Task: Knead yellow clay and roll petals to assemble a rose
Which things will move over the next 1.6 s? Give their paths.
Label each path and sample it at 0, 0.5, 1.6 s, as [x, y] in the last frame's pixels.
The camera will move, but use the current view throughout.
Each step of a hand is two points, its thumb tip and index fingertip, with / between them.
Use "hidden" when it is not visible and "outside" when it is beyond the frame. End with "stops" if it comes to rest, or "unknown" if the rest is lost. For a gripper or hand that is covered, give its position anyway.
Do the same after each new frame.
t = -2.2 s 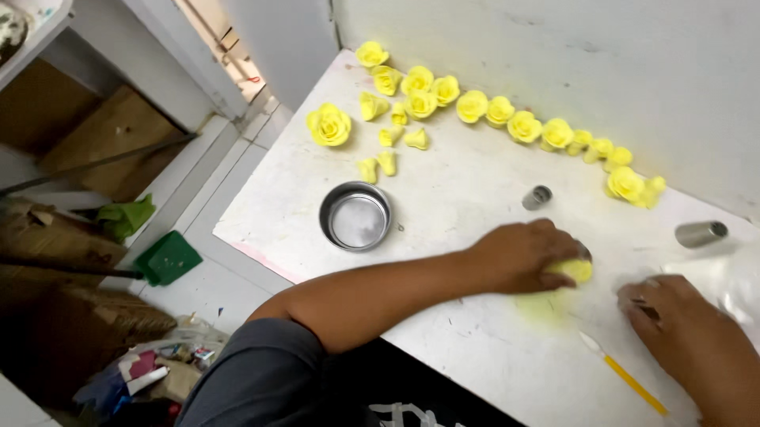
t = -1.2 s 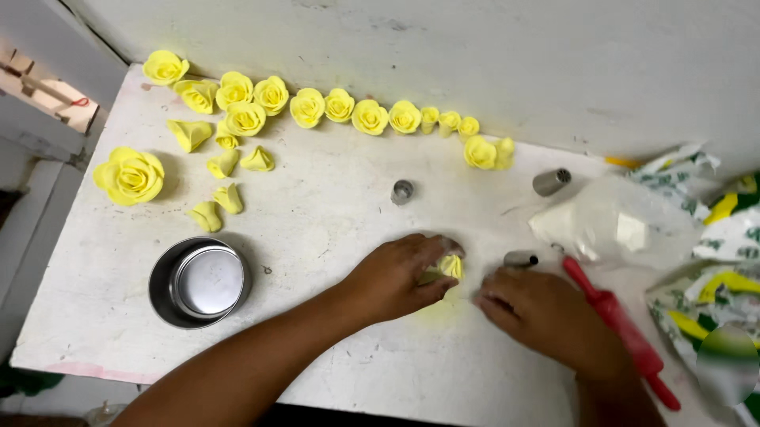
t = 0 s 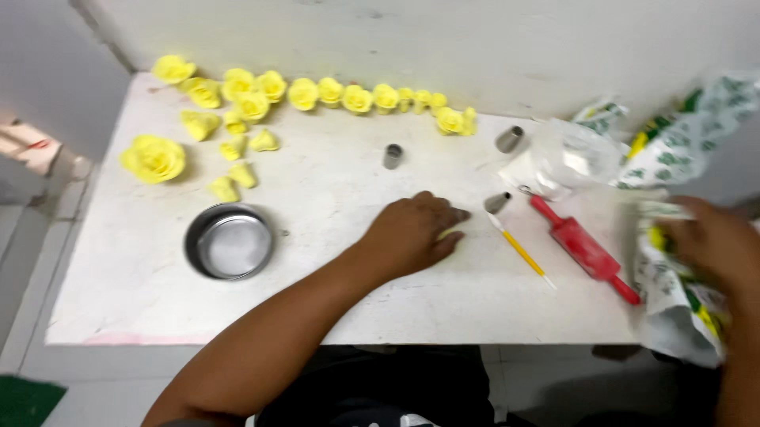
white and green printed plastic bag: [677, 285] hidden [420, 221]
left hand: [458, 237]/[466, 216] [471, 274]/[499, 239] [398, 231]/[404, 221]

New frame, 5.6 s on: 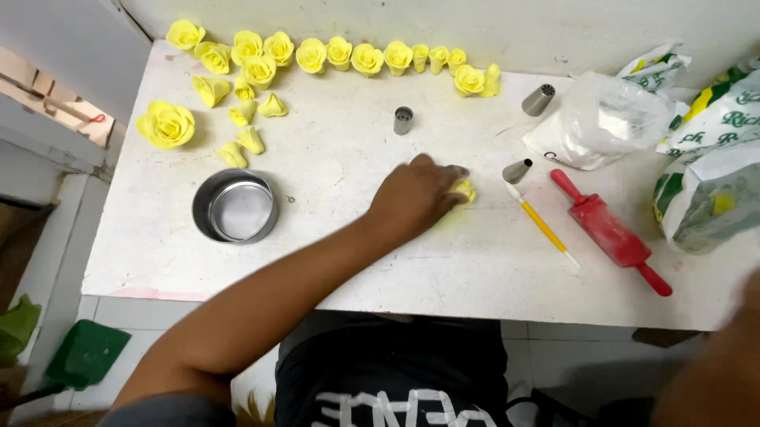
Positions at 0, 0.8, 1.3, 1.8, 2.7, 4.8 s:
short metal piping tip: [403, 120] [403, 120] [403, 120] [407, 114] [337, 129] [337, 129]
left hand: [463, 202]/[462, 177] [422, 243]/[423, 233] [403, 234]/[400, 222] [401, 130]/[401, 113] [432, 245]/[424, 235] [422, 215]/[418, 202]

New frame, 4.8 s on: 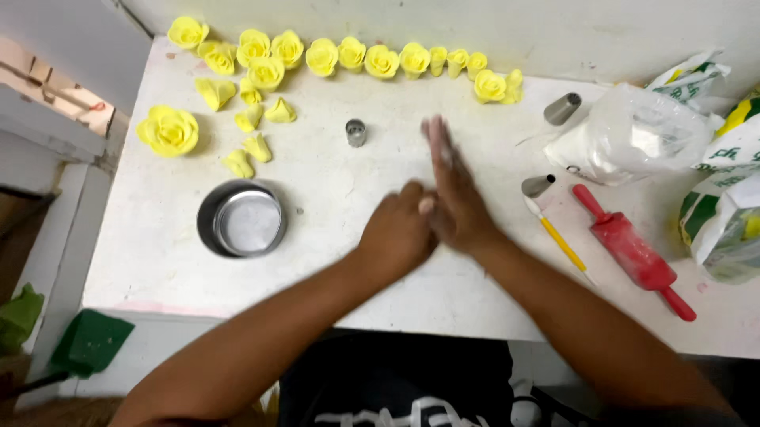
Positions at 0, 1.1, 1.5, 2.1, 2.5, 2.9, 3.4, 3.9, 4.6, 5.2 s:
lump of yellow clay: hidden hidden [441, 190] [443, 195] [444, 198] hidden hidden hidden [437, 198] [426, 245]
left hand: [440, 226]/[436, 212] [434, 199]/[434, 192] [435, 203]/[427, 165] [434, 219]/[431, 207] [443, 210]/[429, 176] [449, 242]/[436, 234] [426, 235]/[425, 212] [440, 226]/[434, 212] [449, 222]/[427, 195] [423, 262]/[425, 250]
right hand: [422, 206]/[434, 125] [414, 187]/[426, 105] [476, 135]/[483, 92] [409, 205]/[421, 118] [502, 143]/[493, 101] [434, 198]/[447, 128] [434, 177]/[451, 117] [416, 185]/[431, 118] [515, 134]/[478, 104] [425, 242]/[425, 160]

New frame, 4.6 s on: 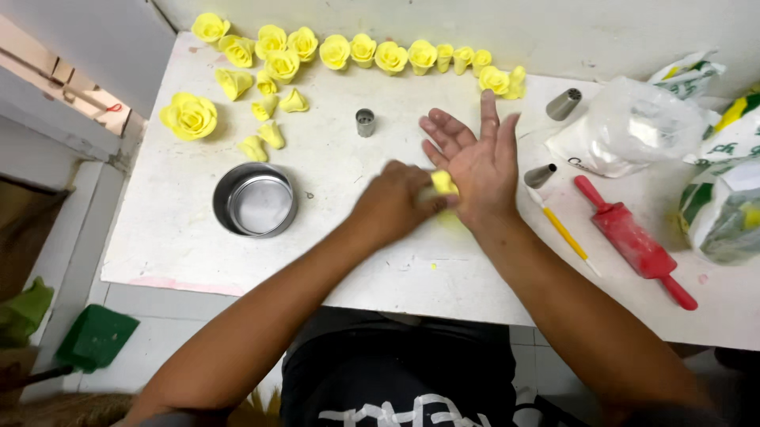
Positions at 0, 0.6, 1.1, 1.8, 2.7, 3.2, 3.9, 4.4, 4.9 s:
lump of yellow clay: [443, 183] [432, 223] [420, 268] [458, 211] [456, 176] hidden hidden hidden hidden
left hand: [454, 206]/[433, 182] [428, 244]/[430, 233] [375, 165]/[393, 139] [455, 229]/[450, 207] [458, 192]/[442, 170] [451, 209]/[452, 172] [449, 238]/[456, 209] [431, 227]/[436, 207] [452, 229]/[453, 204]
right hand: [518, 118]/[483, 93] [432, 213]/[432, 143] [428, 232]/[439, 158] [518, 151]/[503, 108] [529, 115]/[514, 85] [416, 170]/[438, 101] [459, 168]/[475, 115] [436, 173]/[453, 116] [439, 168]/[458, 114]

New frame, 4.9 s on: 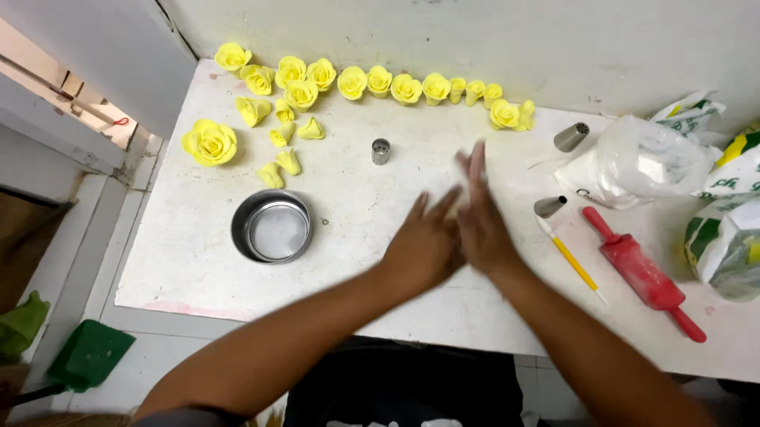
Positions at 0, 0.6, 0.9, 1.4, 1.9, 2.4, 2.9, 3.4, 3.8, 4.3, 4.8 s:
lump of yellow clay: hidden [460, 204] hidden hidden hidden [462, 217] [466, 212] [471, 208] [462, 213] [452, 219] [440, 225]
left hand: [467, 256]/[468, 231] [465, 222]/[461, 182] [470, 261]/[467, 239] [448, 258]/[454, 232] [474, 250]/[478, 237] [467, 239]/[465, 227] [476, 231]/[484, 202] [483, 232]/[474, 180] [482, 257]/[481, 227] [424, 267]/[414, 216] [438, 238]/[427, 193]
right hand: [459, 199]/[476, 148] [521, 145]/[513, 117] [475, 205]/[493, 153] [458, 234]/[465, 151] [469, 211]/[487, 148] [493, 184]/[506, 132] [467, 189]/[491, 132] [540, 159]/[529, 122] [463, 201]/[487, 143] [419, 252]/[424, 194] [442, 236]/[434, 189]

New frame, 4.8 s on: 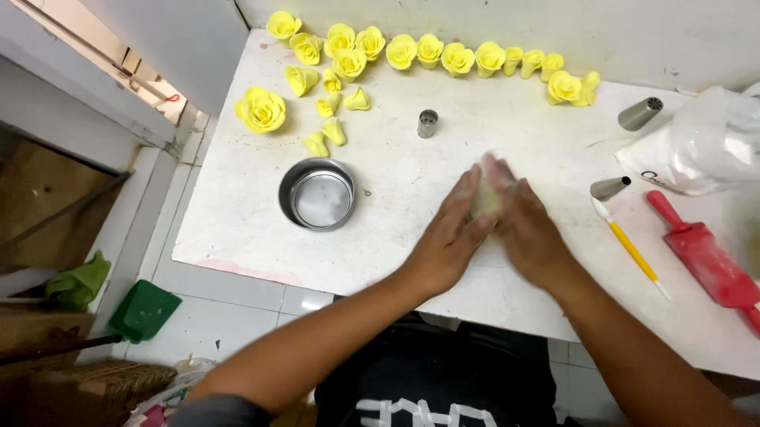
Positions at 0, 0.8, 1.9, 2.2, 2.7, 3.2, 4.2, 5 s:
lump of yellow clay: [487, 202] hidden [514, 226] [510, 207] [505, 176] [498, 218] [498, 218] [500, 230]
red rolling pin: [712, 266] [702, 250] [729, 316] [734, 321] [625, 261] [591, 233] [500, 236] [606, 196]
left hand: [491, 207]/[479, 164] [508, 242]/[543, 221] [698, 192]/[678, 170] [667, 225]/[636, 201] [508, 197]/[515, 168] [495, 177]/[500, 168] [498, 190]/[507, 147] [505, 221]/[508, 198]
right hand: [491, 210]/[485, 161] [693, 250]/[701, 236] [706, 321]/outside [714, 325]/outside [629, 287]/[644, 250] [590, 263]/[603, 218] [528, 233]/[519, 189] [622, 222]/[632, 186]

